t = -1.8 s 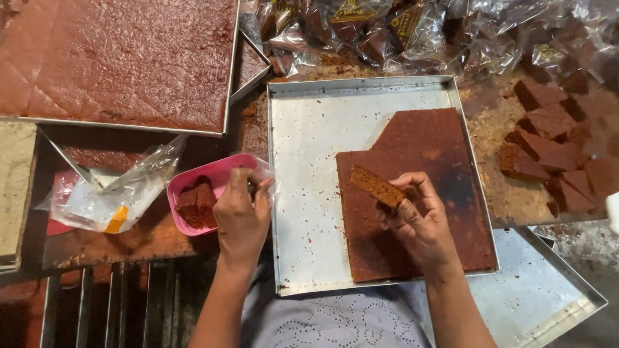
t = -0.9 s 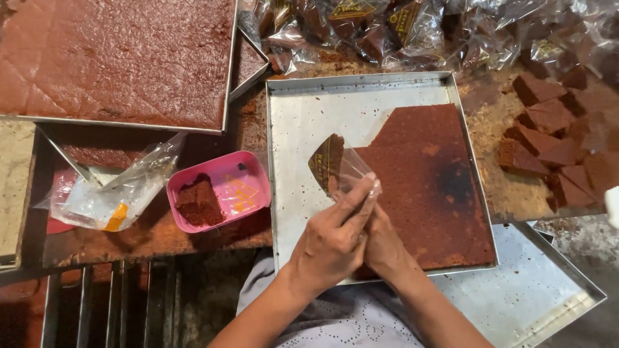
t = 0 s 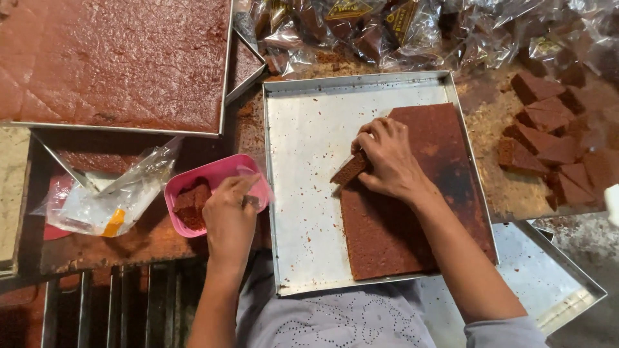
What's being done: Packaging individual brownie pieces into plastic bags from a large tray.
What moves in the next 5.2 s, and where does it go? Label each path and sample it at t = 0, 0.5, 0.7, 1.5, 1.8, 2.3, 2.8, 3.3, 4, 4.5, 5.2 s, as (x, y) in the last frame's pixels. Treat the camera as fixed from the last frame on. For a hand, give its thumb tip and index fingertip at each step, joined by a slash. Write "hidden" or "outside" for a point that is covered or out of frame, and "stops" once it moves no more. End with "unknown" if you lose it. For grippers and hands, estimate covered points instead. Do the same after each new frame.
triangular brownie piece: (352, 168) (398, 183) (347, 200) (314, 169) (399, 139) hidden hidden hidden hidden hidden hidden
triangular brownie piece: hidden hidden hidden hidden hidden (362, 179) (390, 174) (347, 183) hidden hidden hidden
small clear printed bag: (251, 188) (281, 158) (299, 163) (323, 171) (412, 129) hidden hidden hidden hidden hidden hidden
small clear printed bag: hidden hidden hidden hidden hidden (248, 189) (255, 198) (342, 171) hidden hidden hidden
stack of yellow-printed plastic bags: (97, 205) (97, 205) (97, 205) (97, 205) (97, 205) (97, 205) (97, 205) (97, 205) (88, 201) (121, 225) (130, 253)
clear outer wrapper with orange sticker: (114, 195) (114, 195) (114, 195) (114, 195) (114, 195) (114, 195) (114, 195) (114, 195) (101, 193) (115, 233) (120, 264)
left hand: (255, 198)/(260, 181) (295, 202)/(301, 167) (309, 207)/(317, 159) (342, 222)/(359, 174) (298, 175)/(266, 161) (260, 186)/(252, 186) (266, 188)/(270, 186) (333, 220)/(352, 182) (126, 232)/(126, 208) (126, 263)/(125, 260) (118, 288)/(113, 285)
right hand: (362, 177)/(359, 151) (392, 198)/(404, 175) (360, 223)/(360, 191) (330, 221)/(327, 203) (425, 137)/(422, 126) (364, 205)/(351, 175) (392, 189)/(402, 160) (348, 202)/(365, 189) (377, 154)/(375, 146) (332, 177)/(328, 174) (302, 199)/(294, 194)

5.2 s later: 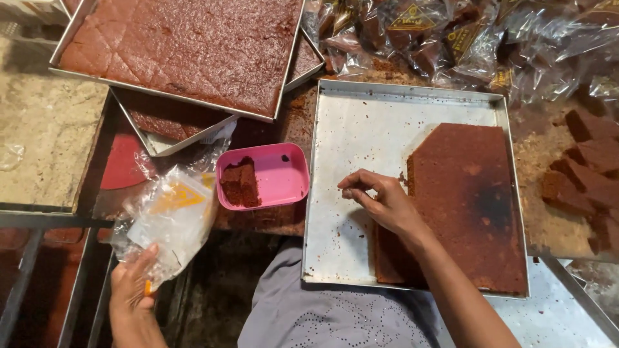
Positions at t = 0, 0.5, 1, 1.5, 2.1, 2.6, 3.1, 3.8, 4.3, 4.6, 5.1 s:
stack of yellow-printed plastic bags: (172, 217) (166, 233) (298, 206) (367, 220) (375, 222) (382, 228) (405, 236) (488, 216) (422, 276) (448, 273) (488, 261)
clear outer wrapper with orange sticker: (166, 224) (170, 241) (296, 216) (355, 234) (368, 235) (380, 251) (369, 235) (222, 292) hidden hidden hidden
left hand: (158, 247)/(153, 244) (158, 270)/(145, 241) (259, 237)/(235, 196) (323, 236)/(314, 204) (328, 238)/(328, 200) (339, 255)/(334, 210) (300, 217)/(318, 199) (212, 294)/(212, 281) (314, 292)/(319, 259) (420, 283)/(420, 248) (444, 277)/(446, 251)
right hand: (347, 194)/(340, 188) (335, 200)/(327, 194) (373, 217)/(378, 186) (431, 211)/(411, 218) (426, 232)/(420, 224) (449, 223)/(438, 221) (429, 234)/(437, 212) (510, 211)/(526, 208) (427, 264)/(426, 239) (478, 245)/(451, 205) (472, 258)/(485, 212)

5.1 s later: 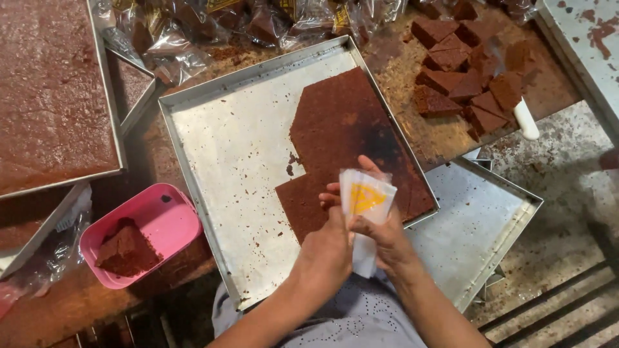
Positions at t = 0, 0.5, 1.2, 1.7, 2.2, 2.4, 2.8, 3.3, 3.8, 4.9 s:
stack of yellow-printed plastic bags: (366, 215) (438, 178) (536, 129) (440, 136) (385, 221) (341, 246) outside (19, 319) outside (187, 226)
left hand: (355, 236)/(350, 209) (354, 237)/(363, 206) (336, 243)/(347, 231) (339, 245)/(353, 236) (380, 233)/(380, 201) (366, 270)/(396, 266) outside/(174, 295) (43, 312)/(26, 313) (7, 329)/outside (89, 276)/(170, 223)
right hand: (350, 220)/(357, 162) (484, 133)/(523, 111) (531, 90)/(580, 72) (433, 132)/(443, 121) (387, 187)/(379, 172) (331, 200)/(305, 197) (261, 241)/(238, 240) (310, 236)/(314, 230) (311, 238)/(314, 236) (207, 193)/(218, 188)

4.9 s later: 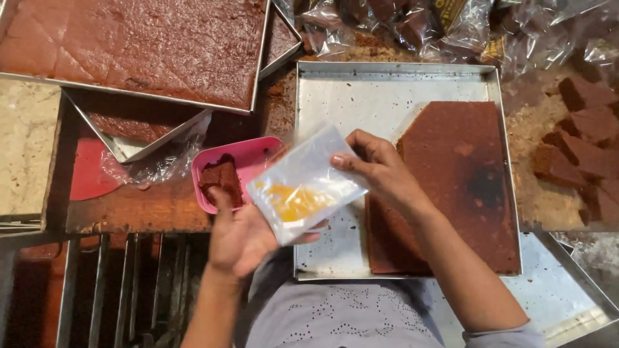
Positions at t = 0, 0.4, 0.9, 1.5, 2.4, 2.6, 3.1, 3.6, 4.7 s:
triangular brownie piece: hidden hidden hidden hidden hidden hidden (422, 125) (441, 150) hidden
small clear printed bag: hidden hidden hidden (352, 205) (393, 195) (360, 192) (354, 173) (357, 164) (553, 10)
stack of yellow-printed plastic bags: (308, 186) (276, 169) (272, 164) (273, 169) (273, 169) (273, 169) (273, 169) (273, 169) (276, 162)
left hand: (221, 193)/(283, 176) (215, 211)/(203, 186) (272, 187)/(274, 169) (351, 195)/(349, 197) (347, 164)/(335, 168) (346, 175)/(333, 168) (330, 176)/(344, 174) (341, 192)/(363, 167) (301, 163)/(274, 143)
right hand: (332, 164)/(339, 163) (297, 160)/(313, 162) (356, 175)/(360, 164) (371, 196)/(367, 185) (395, 183)/(397, 182) (371, 211)/(373, 206) (432, 143)/(412, 125) (459, 170)/(468, 142) (508, 88)/(506, 43)

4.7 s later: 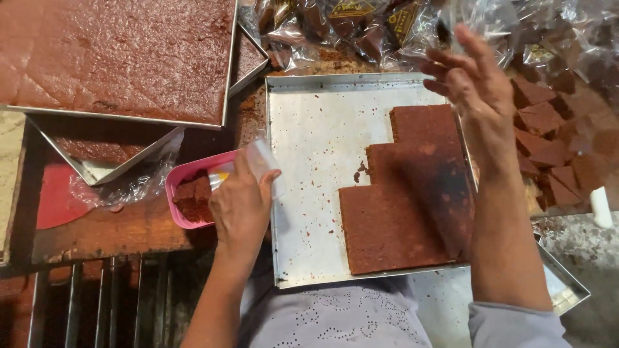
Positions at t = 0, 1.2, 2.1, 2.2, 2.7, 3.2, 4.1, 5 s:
triangular brownie piece: hidden (381, 152) (318, 159) (321, 152) hidden hidden hidden hidden
triangular brownie piece: hidden (343, 152) (343, 152) (343, 152) (343, 152) (343, 152) (355, 171) (318, 152)
small clear printed bag: (476, 21) (386, 56) stops
small clear printed bag: hidden hidden hidden hidden hidden hidden (256, 187) (335, 152)
stack of yellow-printed plastic bags: (247, 172) (248, 176) (236, 181) (236, 181) (245, 173) (253, 175) (253, 172) (245, 179)
left hand: (273, 172)/(245, 154) (241, 195)/(256, 179) (343, 198)/(361, 155) (355, 205)/(378, 167) (267, 176)/(264, 159) (255, 179)/(243, 171) (245, 190)/(256, 170) (349, 197)/(375, 170)
right hand: (448, 89)/(442, 51) (385, 163)/(391, 157) (349, 191)/(353, 179) (345, 198)/(346, 181) (419, 95)/(436, 55) (366, 155)/(374, 143) (355, 176)/(366, 157) (349, 194)/(351, 181)

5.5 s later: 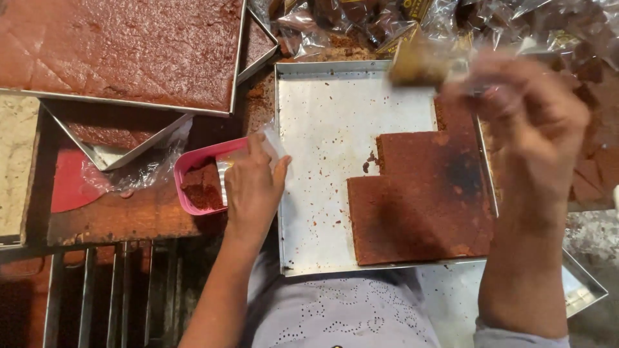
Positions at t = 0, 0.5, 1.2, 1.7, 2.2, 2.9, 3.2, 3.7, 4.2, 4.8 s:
triangular brownie piece: hidden (366, 195) (364, 175) (346, 191) (333, 152) hidden hidden hidden hidden hidden
triangular brownie piece: hidden hidden hidden hidden hidden (375, 206) (378, 206) (372, 188) hidden hidden
small clear printed bag: hidden hidden hidden (317, 174) (343, 155) hidden hidden hidden hidden hidden
left hand: (284, 159)/(267, 145) (263, 171)/(262, 162) (258, 185)/(268, 176) (316, 208)/(327, 154) (350, 204)/(378, 171) (278, 168)/(265, 164) (257, 180)/(269, 175) (336, 193)/(354, 144) (286, 160)/(262, 122) (255, 170)/(258, 165)
right hand: (462, 122)/(458, 92) (374, 207)/(376, 183) (388, 191)/(379, 164) (346, 210)/(353, 179) (334, 206)/(342, 193) (370, 233)/(362, 192) (371, 232)/(369, 203) (375, 204)/(390, 177) (471, 85)/(492, 45) (409, 165)/(407, 135)

